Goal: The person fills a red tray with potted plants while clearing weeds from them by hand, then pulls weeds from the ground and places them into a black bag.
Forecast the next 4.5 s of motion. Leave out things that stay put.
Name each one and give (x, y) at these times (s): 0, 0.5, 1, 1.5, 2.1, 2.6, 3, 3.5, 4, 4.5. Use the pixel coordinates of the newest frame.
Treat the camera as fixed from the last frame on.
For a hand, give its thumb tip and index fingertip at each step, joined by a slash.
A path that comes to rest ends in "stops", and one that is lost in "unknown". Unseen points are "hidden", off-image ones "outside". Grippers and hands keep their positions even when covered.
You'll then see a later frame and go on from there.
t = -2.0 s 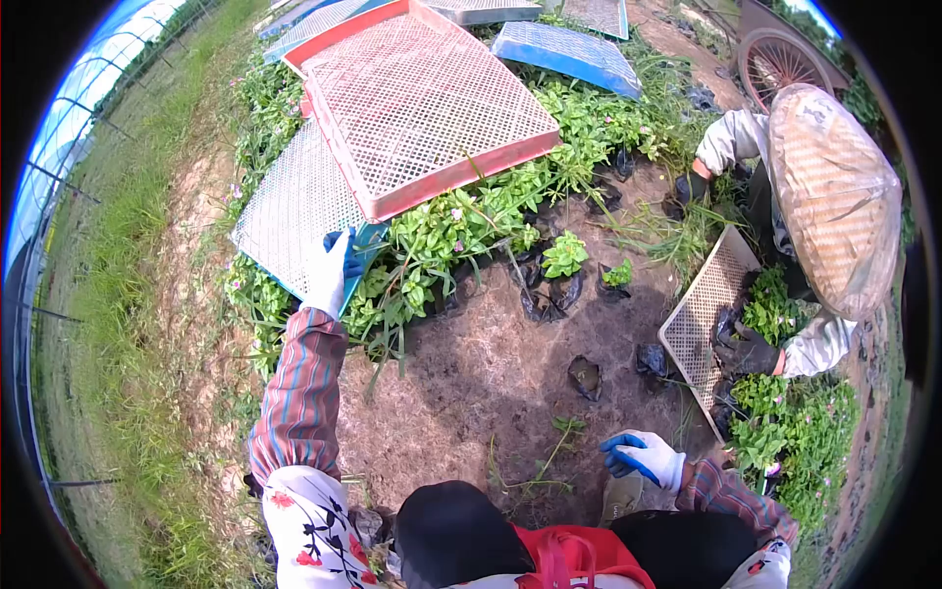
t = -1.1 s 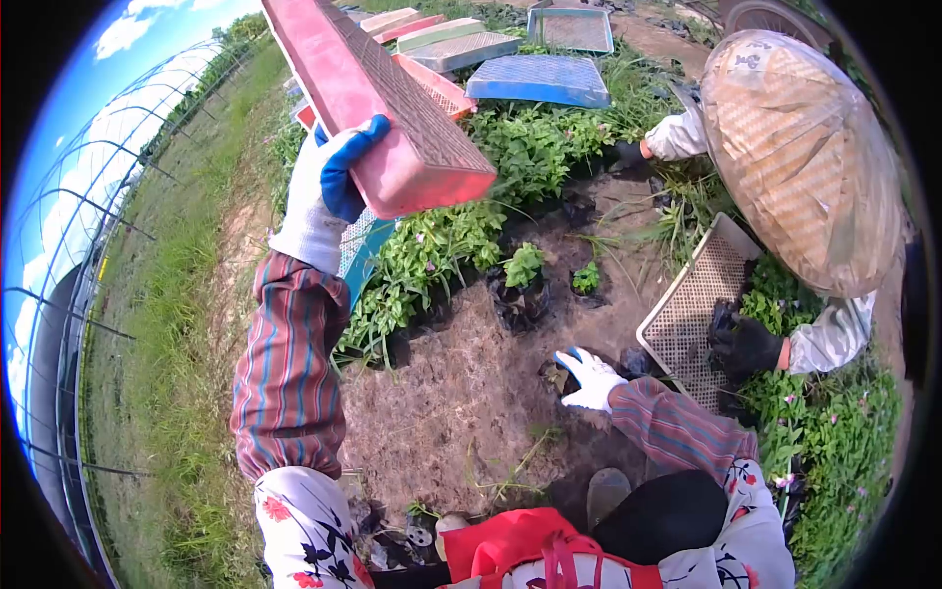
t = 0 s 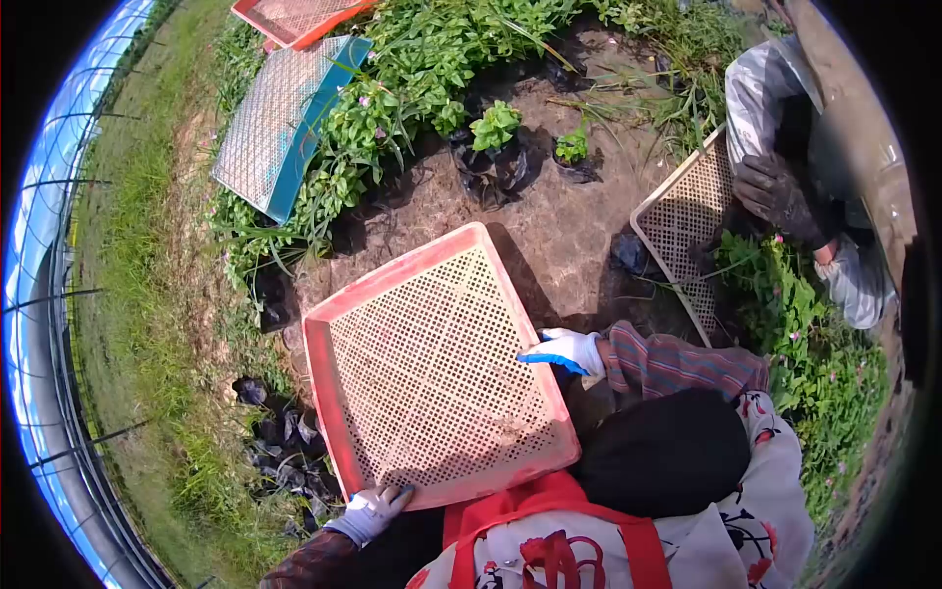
red mesh tray: (439, 371) (459, 356) (451, 304) stops
crumpled black nursery bag: (493, 180) (493, 180) (469, 195) (280, 295) hidden hidden hidden hidden hidden hidden
leafy potted seedling: (496, 131) (496, 131) (496, 131) (496, 131) (496, 124) (501, 126) (509, 302) (521, 346) (573, 381) (577, 381)
tiny potted seedling: (573, 152) (573, 152) (573, 152) (573, 152) (573, 152) (541, 147) (542, 349) (510, 393) (542, 387) (538, 397)
left hand: (394, 508)/(410, 491) (506, 198)/(481, 160) (460, 195)/(453, 190) (283, 321)/(277, 302) (530, 171)/(536, 153) (528, 173)/(527, 163) (506, 358)/(520, 344) (481, 388)/(498, 374) (516, 392)/(525, 380) (478, 152)/(476, 124)
right hand: (521, 354)/(524, 349) (545, 368)/(549, 361) (551, 377)/(551, 367) (544, 350)/(541, 350) (557, 370)/(561, 358) (561, 353)/(565, 352) (567, 305)/(562, 297) (540, 341)/(523, 317) (587, 352)/(580, 342) (582, 330)/(585, 313)

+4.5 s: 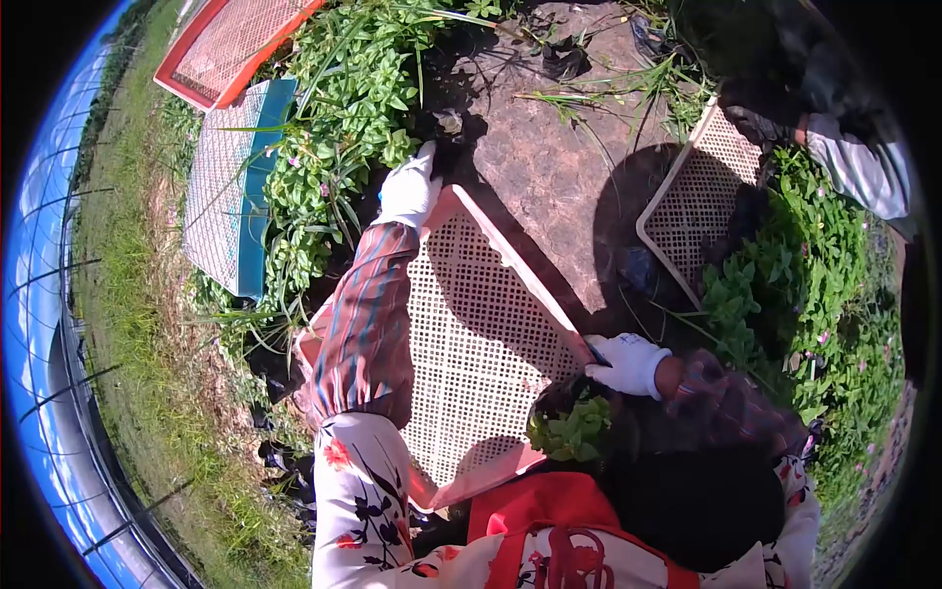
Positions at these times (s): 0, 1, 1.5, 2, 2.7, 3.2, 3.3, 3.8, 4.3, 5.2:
black bag of soil: (453, 130) (488, 170) stops
green potted plant: (386, 135) (379, 134) (527, 387) (529, 423) stops
potted plant with pink flower: hidden hidden (319, 207) (338, 169) (532, 387) (524, 371) stops
green potted plant: hidden hidden hidden hidden (292, 266) (296, 248) (287, 250) (493, 275) (514, 311) (514, 311)
empty black nursery bag: hidden hidden hidden hidden hidden hidden hidden hidden (314, 275) (253, 423)
left hand: (441, 177)/(432, 144) (410, 152)/(400, 154) (528, 436)/(541, 420) (378, 198)/(370, 191) (497, 403)/(508, 387) (337, 263)/(328, 253) (326, 264)/(318, 260) (499, 320)/(511, 301) (321, 287)/(301, 280) (273, 437)/(274, 431)
right hand: (591, 370)/(593, 344) (600, 385)/(607, 373) (527, 355)/(506, 345) (535, 376)/(517, 367) (508, 338)/(495, 334) (536, 344)/(516, 332) (531, 337)/(510, 326) (521, 250)/(505, 226) (504, 294)/(489, 277) (524, 298)/(512, 276)

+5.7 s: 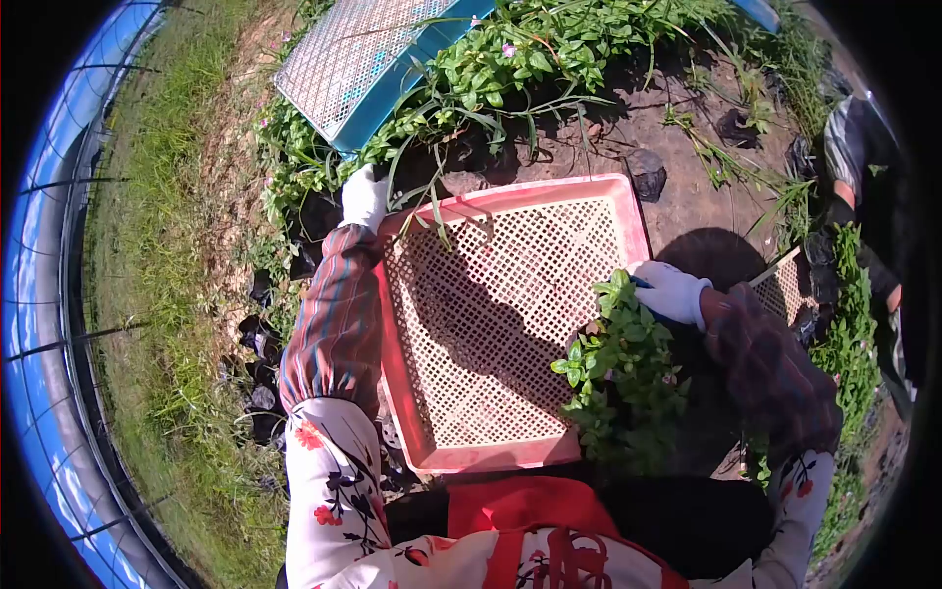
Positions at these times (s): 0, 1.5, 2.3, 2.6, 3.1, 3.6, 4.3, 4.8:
small weedy potted plant: (368, 159) (316, 193) (581, 235) (582, 243) (613, 252) (596, 277) stops
long grass weed: hidden (267, 252) (560, 171) (569, 146) hidden hidden hidden hidden
black pot with sparse seedling: hidden hidden hidden hidden (308, 226) (308, 226) (279, 296) (260, 276)
left hand: (392, 176)/(378, 175) (328, 236)/(322, 232) (608, 268)/(594, 263) (596, 270)/(595, 262) (613, 291)/(613, 284) (342, 243)/(323, 222) (258, 305)/(254, 292) (279, 279)/(273, 277)
right hand: (635, 292)/(633, 284) (600, 286)/(579, 261) (608, 236)/(593, 219) (583, 196)/(573, 191) (692, 192)/(695, 202) (611, 249)/(584, 241) (595, 253)/(582, 246) (594, 255)/(586, 250)

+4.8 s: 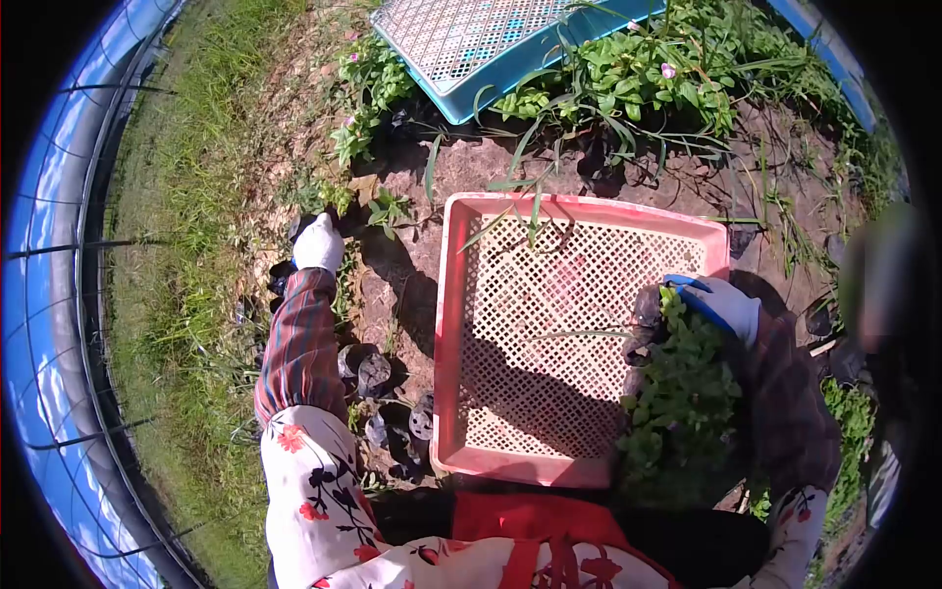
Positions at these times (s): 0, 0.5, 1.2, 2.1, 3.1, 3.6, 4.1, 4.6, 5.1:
flowering potted seedling: (365, 140) (368, 130) (402, 170) (732, 270) (690, 272) stops
black pot with long weeds: hidden hidden hidden hidden hidden hidden (612, 163) (609, 137) (520, 131)
left hand: (333, 229)/(326, 225) (394, 136)/(367, 122) (411, 184)/(416, 179) (739, 227)/(754, 211) (458, 177)/(460, 158) (699, 358)/(694, 354) (329, 272)/(321, 250) (616, 175)/(600, 126) (498, 159)/(508, 140)
right hand: (685, 295)/(672, 286) (682, 287)/(671, 279) (680, 296)/(677, 287) (734, 280)/(724, 256) (705, 260)/(696, 245) (716, 347)/(708, 315) (759, 288)/(756, 267) (704, 308)/(710, 295) (703, 307)/(710, 291)

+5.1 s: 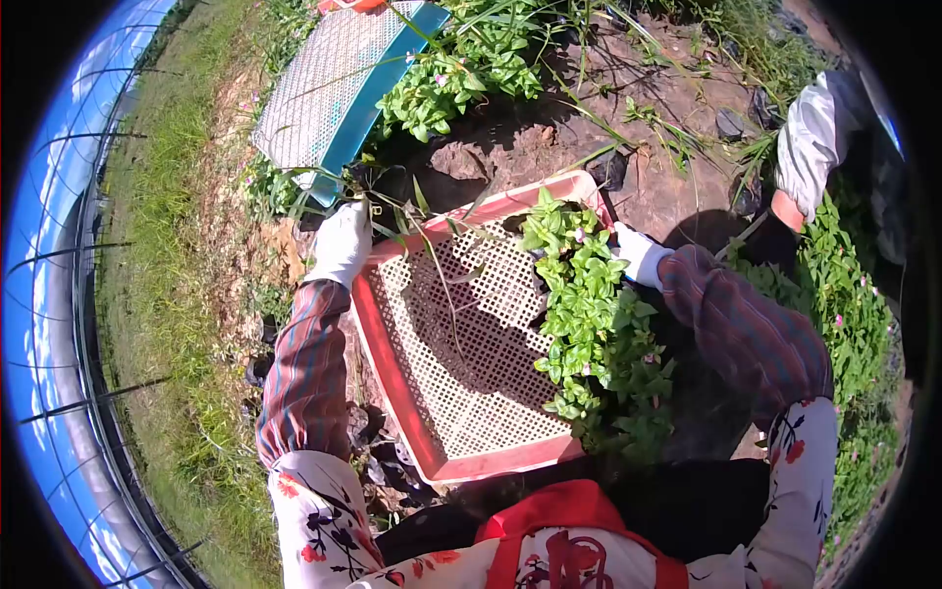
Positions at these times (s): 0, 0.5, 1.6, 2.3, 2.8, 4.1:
black pot with long weeds: (368, 191) (285, 325) hidden hidden hidden hidden
small light-green potted plant: (369, 168) (369, 168) (359, 221) (324, 195) (313, 289) hidden
bushy potted plant: hidden (426, 107) (426, 107) (426, 107) (415, 116) (561, 216)
left hand: (361, 221)/(362, 203) (288, 332)/(286, 319) (376, 253)/(365, 240) (371, 186)/(365, 177) (435, 134)/(429, 135) (487, 204)/(492, 179)
right hand: (603, 252)/(609, 234) (605, 255)/(609, 235) (554, 206)/(547, 195) (561, 223)/(544, 214) (559, 225)/(536, 214) (585, 199)/(572, 184)

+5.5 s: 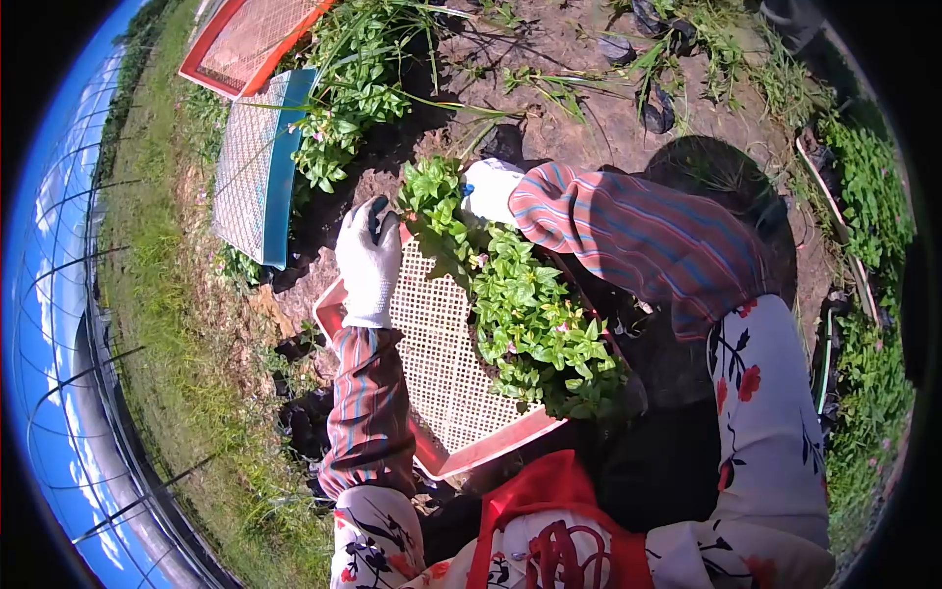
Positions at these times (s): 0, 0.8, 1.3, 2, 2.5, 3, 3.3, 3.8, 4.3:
red mesh tray: (459, 327) (461, 321) (426, 312) (498, 242) stops
bushy potted plant: (436, 199) (634, 203) stops
large potted plant with pale flower: (327, 147) (327, 147) (327, 147) (327, 147) (334, 150) (303, 220) (419, 347) (419, 364) (461, 376)
left hand: (392, 216)/(385, 198) (335, 347)/(323, 348) (326, 344)/(324, 339) (401, 195)/(386, 176) (383, 152)/(376, 140) (370, 245)/(367, 224) (449, 356)/(458, 342) (366, 395)/(373, 384) (339, 200)/(319, 174)
right hand: (469, 208)/(477, 200) (551, 168)/(557, 186) (559, 264)/(564, 243) (627, 298)/(628, 281) (635, 310)/(635, 291) (559, 215)/(551, 203) (476, 280)/(481, 272) (462, 331)/(441, 311) (488, 361)/(477, 344)

